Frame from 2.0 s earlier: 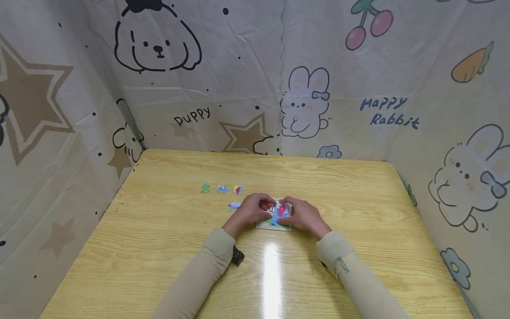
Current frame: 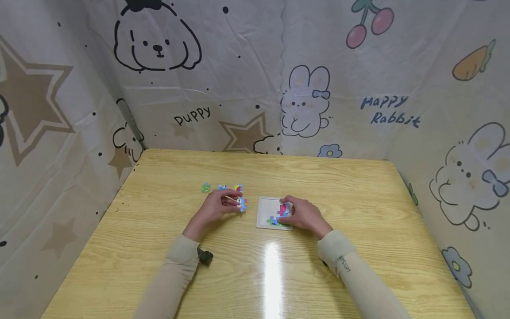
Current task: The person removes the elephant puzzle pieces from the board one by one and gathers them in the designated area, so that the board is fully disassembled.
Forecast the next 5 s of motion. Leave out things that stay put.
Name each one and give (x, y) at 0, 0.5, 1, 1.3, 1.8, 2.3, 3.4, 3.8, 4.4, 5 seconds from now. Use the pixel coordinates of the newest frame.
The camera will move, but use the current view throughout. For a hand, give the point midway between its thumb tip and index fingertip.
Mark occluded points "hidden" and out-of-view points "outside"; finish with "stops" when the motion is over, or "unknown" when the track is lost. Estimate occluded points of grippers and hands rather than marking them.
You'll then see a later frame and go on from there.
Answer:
blue puzzle piece with elephant eye: (241, 205) (227, 204) (222, 205) stops
left hand: (240, 201) (226, 201) (221, 202) (221, 203) (217, 203) (217, 201) (217, 201) (217, 201) (232, 200) (257, 207)

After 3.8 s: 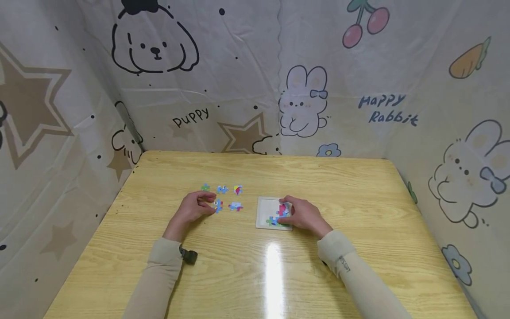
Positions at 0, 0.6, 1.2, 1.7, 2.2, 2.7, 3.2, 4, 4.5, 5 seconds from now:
left hand: (216, 201) (231, 201) (256, 208) (263, 214) (264, 216) (265, 216) (274, 219) stops

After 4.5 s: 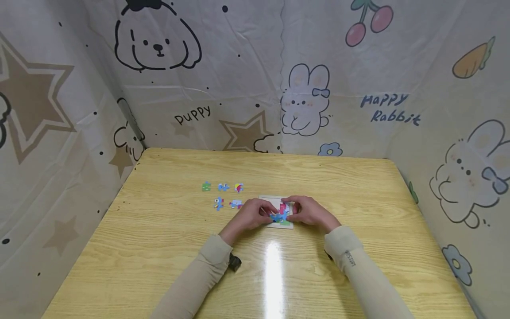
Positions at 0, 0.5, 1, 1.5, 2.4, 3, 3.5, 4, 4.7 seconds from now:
blue and green puzzle piece: (276, 218) (276, 217) (273, 213) (271, 211) (250, 209) (233, 207) (210, 203) (201, 202) (204, 201)
left hand: (274, 216) (274, 214) (272, 211) (269, 208) (249, 206) (231, 205) (208, 200) (200, 198) (203, 197)

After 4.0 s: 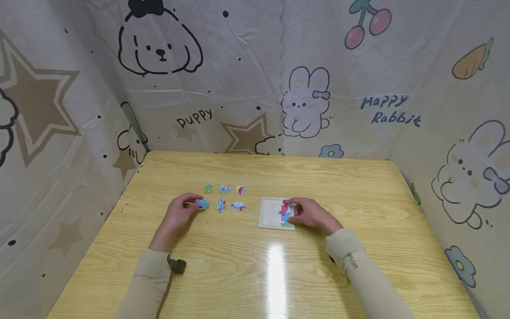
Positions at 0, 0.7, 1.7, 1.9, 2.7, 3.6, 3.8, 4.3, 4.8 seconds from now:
left hand: (202, 200) (205, 199) (206, 201) (206, 201) (209, 199) (264, 202) (270, 203) (279, 202) (280, 201)

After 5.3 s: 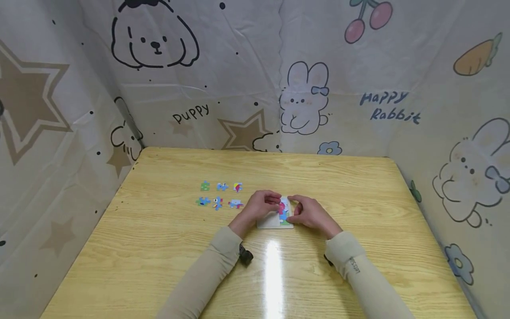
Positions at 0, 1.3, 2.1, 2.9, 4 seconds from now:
pale blue and pink corner puzzle piece: (284, 202) (283, 202) (283, 202) (284, 201) (270, 197)
left hand: (279, 200) (281, 199) (280, 199) (282, 198) (267, 193)

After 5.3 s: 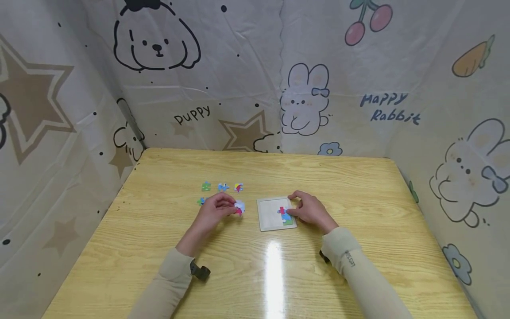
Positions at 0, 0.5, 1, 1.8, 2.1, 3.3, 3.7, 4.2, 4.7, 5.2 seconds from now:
pale blue and pink corner puzzle piece: (239, 207) (235, 214) (234, 218) (233, 221) (233, 221) hidden (233, 222) (233, 222) (233, 222) hidden
left hand: (237, 205) (233, 210) (232, 214) (230, 216) (230, 216) (267, 210) (279, 209) (282, 208) (281, 206) (275, 203)

